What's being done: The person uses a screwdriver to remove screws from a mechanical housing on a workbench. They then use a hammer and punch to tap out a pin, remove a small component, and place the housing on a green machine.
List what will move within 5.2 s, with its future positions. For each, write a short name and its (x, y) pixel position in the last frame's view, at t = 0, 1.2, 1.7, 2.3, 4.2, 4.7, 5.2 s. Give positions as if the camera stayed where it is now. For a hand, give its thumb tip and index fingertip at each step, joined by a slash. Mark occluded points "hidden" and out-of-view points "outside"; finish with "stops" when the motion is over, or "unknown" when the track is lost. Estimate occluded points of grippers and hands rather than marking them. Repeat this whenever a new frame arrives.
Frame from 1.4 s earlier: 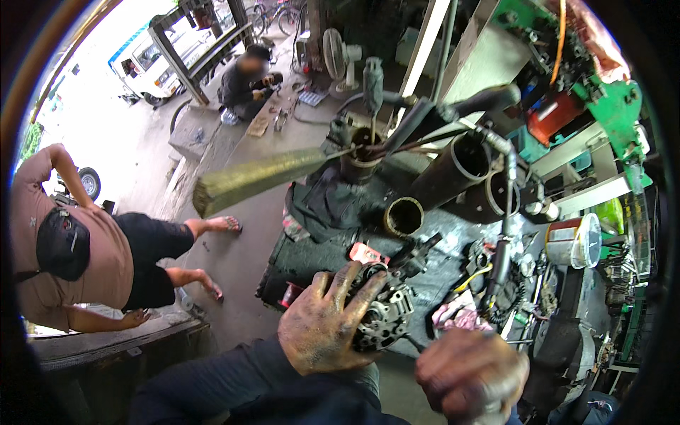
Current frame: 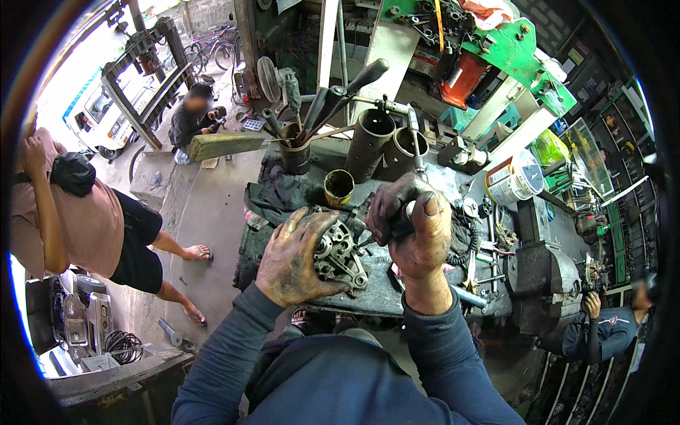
metal alternator housing: (334, 255) (331, 247) (323, 237) (327, 254) (343, 236) stops
blue-handled screwdriver: (402, 216) (401, 229) (374, 215) (405, 279) (318, 241) (331, 246) (341, 256)
left hand: (341, 285)/(333, 214) (335, 297)/(339, 224) (348, 293)/(337, 224) (333, 290)/(323, 217) (325, 281)/(317, 254) (323, 282)/(318, 263) (322, 281)/(321, 266)
right hand: (433, 196)/(377, 211) (431, 257)/(405, 263) (400, 230)/(395, 249) (466, 282)/(386, 284) (305, 283)/(299, 254) (325, 283)/(323, 272) (318, 285)/(317, 254)

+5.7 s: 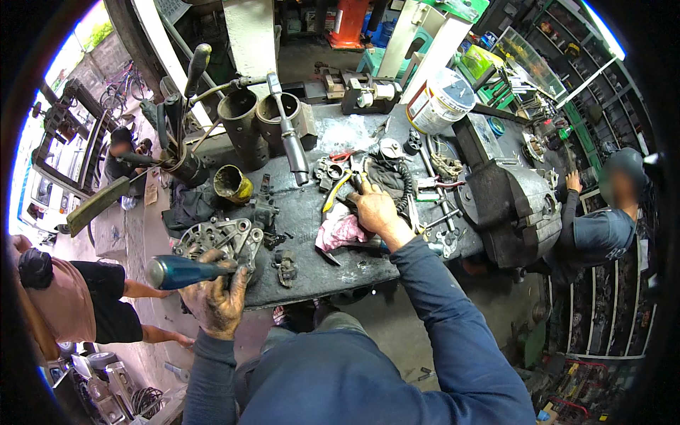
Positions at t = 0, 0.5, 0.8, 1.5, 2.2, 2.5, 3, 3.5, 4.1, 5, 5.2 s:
metal alternator housing: (218, 246) (218, 255) (157, 282) stops
blue-handled screwdriver: (183, 272) (189, 262) (192, 255) (227, 210) (235, 216) (239, 218) (252, 222) (251, 229) (255, 218) (257, 233) (246, 228)
dark rubber strip: (358, 186) (345, 210) (239, 219) (251, 218) (224, 207) (214, 203) (290, 227) (284, 229) (275, 298) (281, 209) (287, 227)
left hand: (239, 270)/(230, 268) (246, 286)/(191, 254) (218, 312)/(154, 223) (234, 243)/(227, 213) (249, 255)/(238, 232) (239, 255)/(227, 234) (249, 260)/(233, 227) (250, 259)/(240, 226) (251, 257)/(245, 225) (249, 266)/(243, 232) (245, 264)/(237, 231)
right hand: (360, 206)/(355, 198) (347, 216)/(340, 212) (250, 229)/(235, 221) (251, 244)/(250, 222) (146, 297)/(164, 267) (195, 203)/(260, 164) (305, 261)/(308, 236) (325, 289)/(297, 224) (307, 382)/(295, 363) (303, 233)/(293, 206) (319, 252)/(323, 222)

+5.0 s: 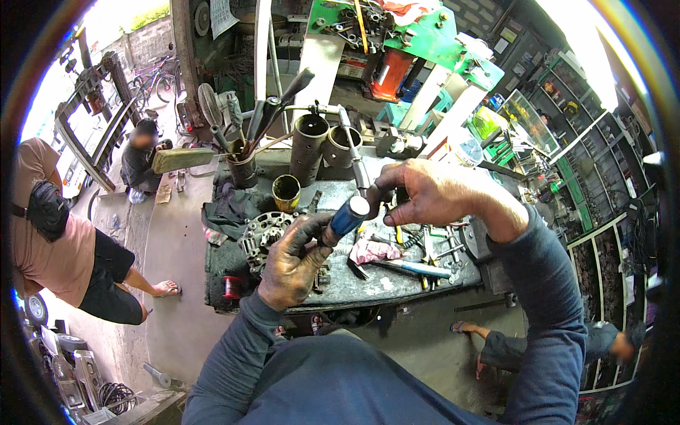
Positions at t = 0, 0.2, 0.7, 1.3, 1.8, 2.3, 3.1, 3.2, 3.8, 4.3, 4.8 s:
metal alternator housing: (266, 236) (266, 236) (266, 236) (266, 236) (266, 236) (273, 237) (284, 238) (284, 238) (278, 236) (283, 238) (289, 240)
blue-handled screwdriver: (344, 221) (335, 216) (308, 242) (329, 225) (328, 219) (315, 235) (326, 227) (326, 240) (317, 224) (308, 242) (324, 264)
dark rubber strip: (372, 204) (377, 217) (355, 219) (329, 221) (320, 222) (315, 237) (335, 232) (337, 243) hidden hidden hidden
left hand: (332, 247)/(331, 219) (327, 245)/(326, 218) (322, 251)/(321, 227) (319, 250)/(318, 224) (313, 254)/(306, 233) (301, 269)/(288, 242) (311, 271)/(300, 243) (310, 272)/(300, 244) (311, 274)/(297, 243) (298, 274)/(298, 241) (298, 286)/(299, 263)
right hand: (391, 220)/(379, 204) (402, 233)/(405, 215) (319, 239)/(337, 224) (330, 247)/(318, 210) (311, 233)/(310, 212) (327, 190)/(306, 225) (340, 190)/(322, 233) (340, 204)/(323, 243) (325, 222)/(328, 245) (297, 256)/(300, 271) (311, 293)/(321, 283)

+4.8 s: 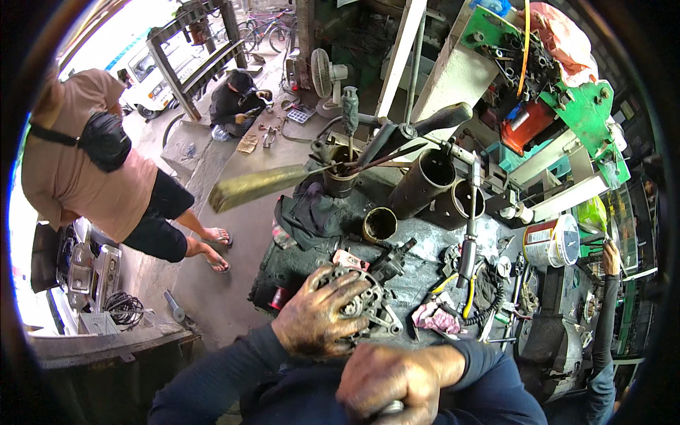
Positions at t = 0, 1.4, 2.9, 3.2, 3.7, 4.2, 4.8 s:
blue-handled screwdriver: (389, 404) (353, 361) (437, 394) (411, 391) (426, 403) (373, 401) (375, 339)
left hand: (350, 345)/(361, 324) (332, 349)/(357, 331) (327, 336)/(341, 292) (357, 339)/(347, 282) (365, 338)/(349, 282) (353, 335)/(360, 274) (366, 346)/(349, 292)
right hand: outside/(377, 414) outside (480, 405)/(442, 384) (435, 400)/(402, 381) (425, 424)/(400, 398) outside/(380, 413) outside/(380, 421)

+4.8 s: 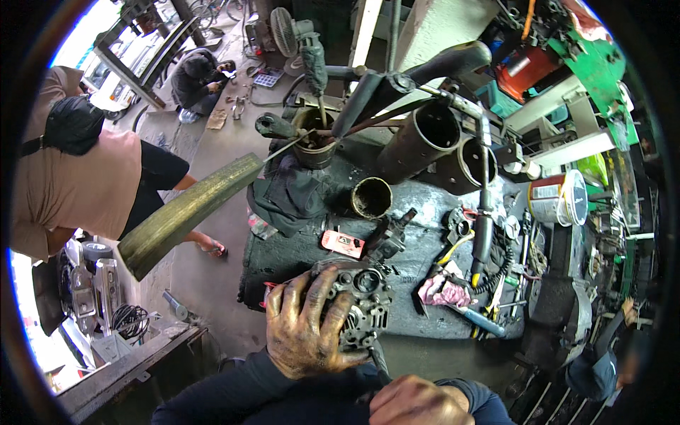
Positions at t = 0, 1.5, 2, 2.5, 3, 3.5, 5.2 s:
metal alternator housing: (356, 304) (342, 309) (339, 310) (339, 308) (353, 310) (353, 303) (353, 312)
blue-handled screwdriver: (382, 372) (405, 281) (406, 273) (410, 270) (477, 374) (473, 376) hidden
dark rubber strip: hidden hidden hidden hidden (488, 374) (494, 394) hidden
left hand: (373, 349)/(345, 293) (364, 286)/(338, 247) (361, 284)/(353, 259) (363, 273)/(350, 246) (364, 333)/(343, 288) (364, 338)/(342, 260) (344, 322)/(351, 272)
right hand: outside (379, 293)/(383, 270) (376, 290)/(377, 267) (385, 281)/(387, 265) (530, 357)/(463, 347) (516, 370)/(444, 352) (465, 424)/(440, 399)

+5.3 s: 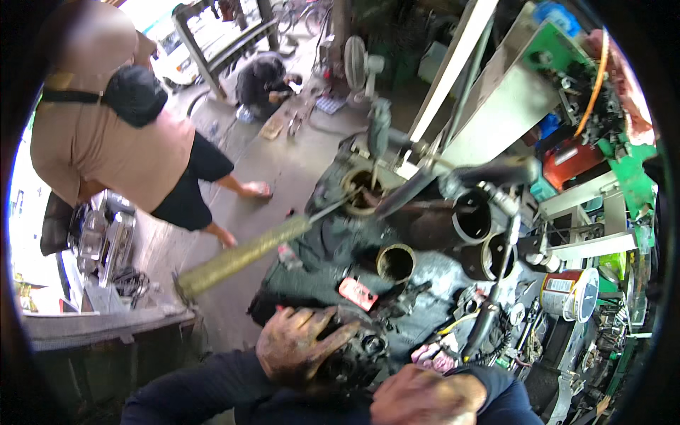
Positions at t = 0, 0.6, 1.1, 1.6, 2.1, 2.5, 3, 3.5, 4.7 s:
metal alternator housing: (351, 359) (340, 354) (359, 345) (357, 347) (352, 351) (357, 343) (349, 346) (353, 349) (340, 327)
blue-handled screwdriver: hidden outside outside (427, 422) (435, 411) outside (423, 418) (437, 404) (469, 367)
left hand: (337, 362)/(357, 322) (341, 403)/(305, 331) (343, 372)/(356, 318) (342, 373)/(357, 324) (339, 380)/(358, 334) (350, 375)/(354, 334) (347, 376)/(359, 348) (354, 369)/(354, 342) (336, 375)/(297, 308)
right hand: outside outside outside outside/(422, 404) outside/(421, 404) outside outside outside (394, 288)/(380, 271)

